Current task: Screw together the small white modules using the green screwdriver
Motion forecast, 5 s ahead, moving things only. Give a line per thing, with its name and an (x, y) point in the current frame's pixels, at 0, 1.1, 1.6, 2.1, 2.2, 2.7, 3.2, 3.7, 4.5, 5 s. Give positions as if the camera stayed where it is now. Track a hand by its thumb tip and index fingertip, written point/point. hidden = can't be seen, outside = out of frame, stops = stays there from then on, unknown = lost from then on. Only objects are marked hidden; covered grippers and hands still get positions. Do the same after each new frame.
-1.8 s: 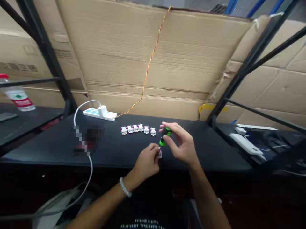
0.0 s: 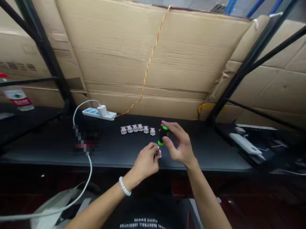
green and black screwdriver: (163, 137) (163, 138) (163, 136) (163, 138) (163, 139) (184, 134) (196, 132) (196, 133) (193, 134) (192, 134)
small white module: (159, 153) (159, 153) (160, 153) (160, 153) (160, 153) (157, 152) (153, 150) stops
left hand: (156, 156)/(159, 157) (156, 156)/(160, 156) (156, 157)/(161, 156) (156, 156)/(161, 156) (156, 156)/(160, 156) (153, 156)/(157, 156) (159, 137)/(161, 137) (158, 137)/(159, 138) (159, 137)/(164, 139) (159, 137)/(163, 139)
right hand: (163, 137)/(161, 123) (159, 138)/(159, 127) (165, 136)/(160, 121) (165, 137)/(160, 124) (163, 137)/(159, 126) (186, 133)/(190, 121) (199, 129)/(206, 118) (198, 130)/(204, 119) (195, 132)/(199, 120) (194, 132)/(198, 120)

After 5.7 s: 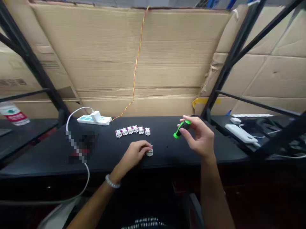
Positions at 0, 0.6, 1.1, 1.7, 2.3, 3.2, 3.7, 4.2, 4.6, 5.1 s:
green and black screwdriver: (179, 132) (177, 133) (170, 135) (161, 137) (162, 137) (158, 136) (156, 138) (156, 136) (156, 138) (158, 138)
left hand: (149, 147)/(152, 151) (152, 151)/(153, 156) (152, 154)/(154, 157) stops
right hand: (180, 130)/(182, 117) (178, 131)/(179, 119) (171, 135)/(172, 121) (163, 137)/(162, 123) (164, 137)/(164, 121) (158, 136)/(157, 122) (153, 139)/(154, 126) (156, 137)/(155, 123) stops

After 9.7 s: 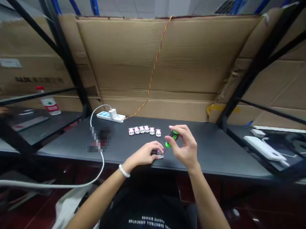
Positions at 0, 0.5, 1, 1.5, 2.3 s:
green and black screwdriver: (171, 140) (172, 140) (169, 138) (175, 133) (194, 129)
right hand: (167, 137)/(168, 128) (167, 134)/(170, 128) (166, 137)/(167, 126) (176, 128)/(178, 120) (198, 122)/(201, 117)

